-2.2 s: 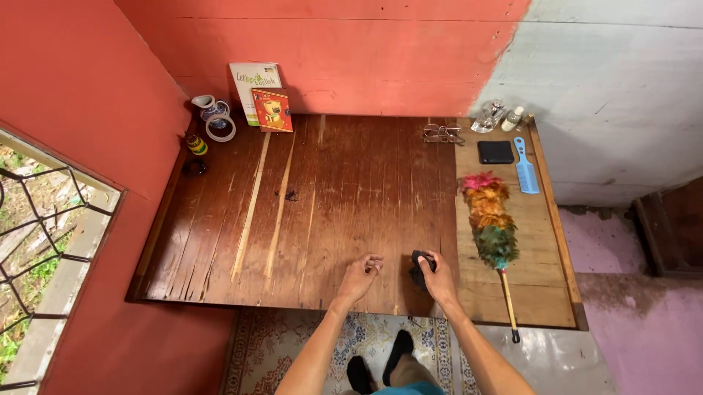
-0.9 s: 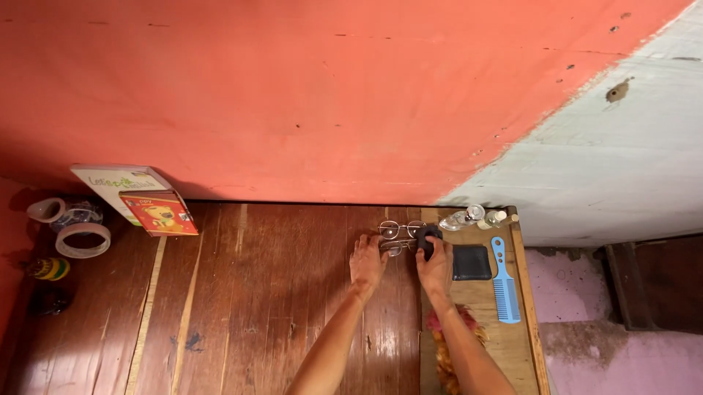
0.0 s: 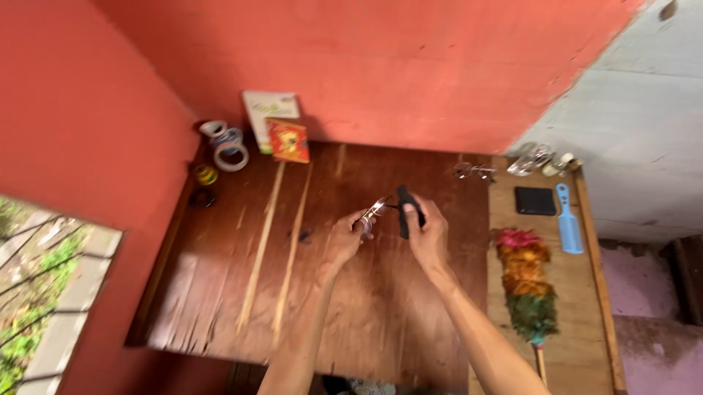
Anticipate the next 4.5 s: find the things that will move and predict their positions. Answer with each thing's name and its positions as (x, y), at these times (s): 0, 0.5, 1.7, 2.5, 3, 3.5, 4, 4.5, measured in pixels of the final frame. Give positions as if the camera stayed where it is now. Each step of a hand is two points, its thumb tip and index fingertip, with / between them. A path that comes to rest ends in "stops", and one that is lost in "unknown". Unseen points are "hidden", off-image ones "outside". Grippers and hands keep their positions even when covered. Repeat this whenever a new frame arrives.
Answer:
metal-framed eyeglasses: (375, 214) (284, 298) (243, 317) (263, 310) (269, 321) (269, 321) (268, 322) (263, 323)
black cleaning cloth: (408, 211) (313, 272) (278, 281) (297, 280) (298, 280) (295, 283) (299, 285) (286, 289)
left hand: (365, 220)/(372, 212) (291, 296)/(296, 274) (258, 300)/(259, 288) (273, 305)/(274, 287) (282, 310)/(281, 291) (280, 308)/(277, 289) (280, 311)/(280, 284) (279, 307)/(275, 281)
right hand: (408, 209)/(410, 191) (307, 282)/(313, 270) (281, 299)/(279, 285) (299, 296)/(297, 284) (298, 291)/(296, 278) (298, 298)/(296, 285) (302, 297)/(303, 283) (290, 302)/(289, 289)

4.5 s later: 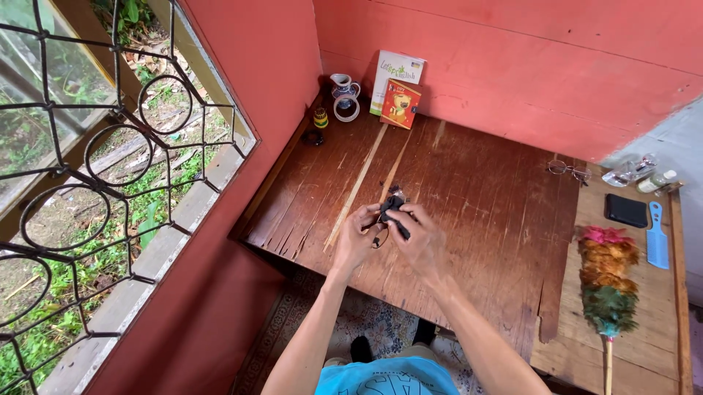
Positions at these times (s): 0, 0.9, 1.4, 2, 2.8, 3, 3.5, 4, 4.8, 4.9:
metal-framed eyeglasses: (381, 224) (378, 221) (384, 222) (403, 226) (415, 246) (421, 242) (419, 238) (416, 230) (413, 235) (409, 238)
black cleaning cloth: (393, 212) (394, 207) (403, 198) (416, 210) (425, 224) (433, 217) (433, 214) (430, 216) (424, 217) (419, 219)
left hand: (381, 227)/(382, 206) (377, 226)/(379, 204) (383, 231)/(384, 209) (403, 230)/(400, 206) (410, 243)/(410, 226) (417, 246)/(415, 225) (413, 239)/(413, 221) (413, 233)/(410, 213) (409, 236)/(407, 215) (406, 237)/(404, 217)
right hand: (395, 223)/(395, 213) (390, 223)/(391, 214) (399, 214)/(399, 204) (416, 223)/(415, 211) (428, 234)/(427, 222) (432, 228)/(432, 217) (430, 225)/(430, 214) (427, 230)/(425, 220) (421, 229)/(420, 218) (420, 229)/(418, 219)

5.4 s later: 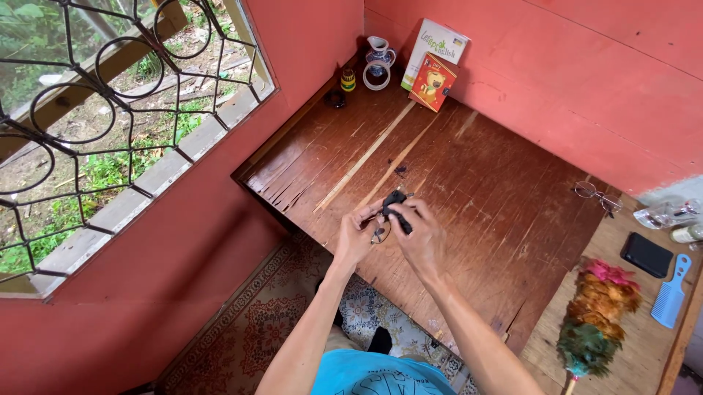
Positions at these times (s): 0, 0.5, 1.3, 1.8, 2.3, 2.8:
metal-framed eyeglasses: (382, 224) (387, 217) (430, 255) (531, 236) (570, 218) (590, 199)
black cleaning cloth: (395, 207) (411, 199) (447, 287) (541, 272) (582, 249) (592, 215)
left hand: (381, 220)/(385, 201) (382, 226)/(389, 204) (410, 251)/(416, 244) (508, 225)/(509, 222) (547, 207)/(548, 206) (544, 195)/(548, 182)
right hand: (394, 215)/(397, 205) (402, 205)/(405, 196) (443, 262)/(443, 258) (551, 251)/(558, 251) (589, 230)/(600, 231) (592, 210)/(597, 212)

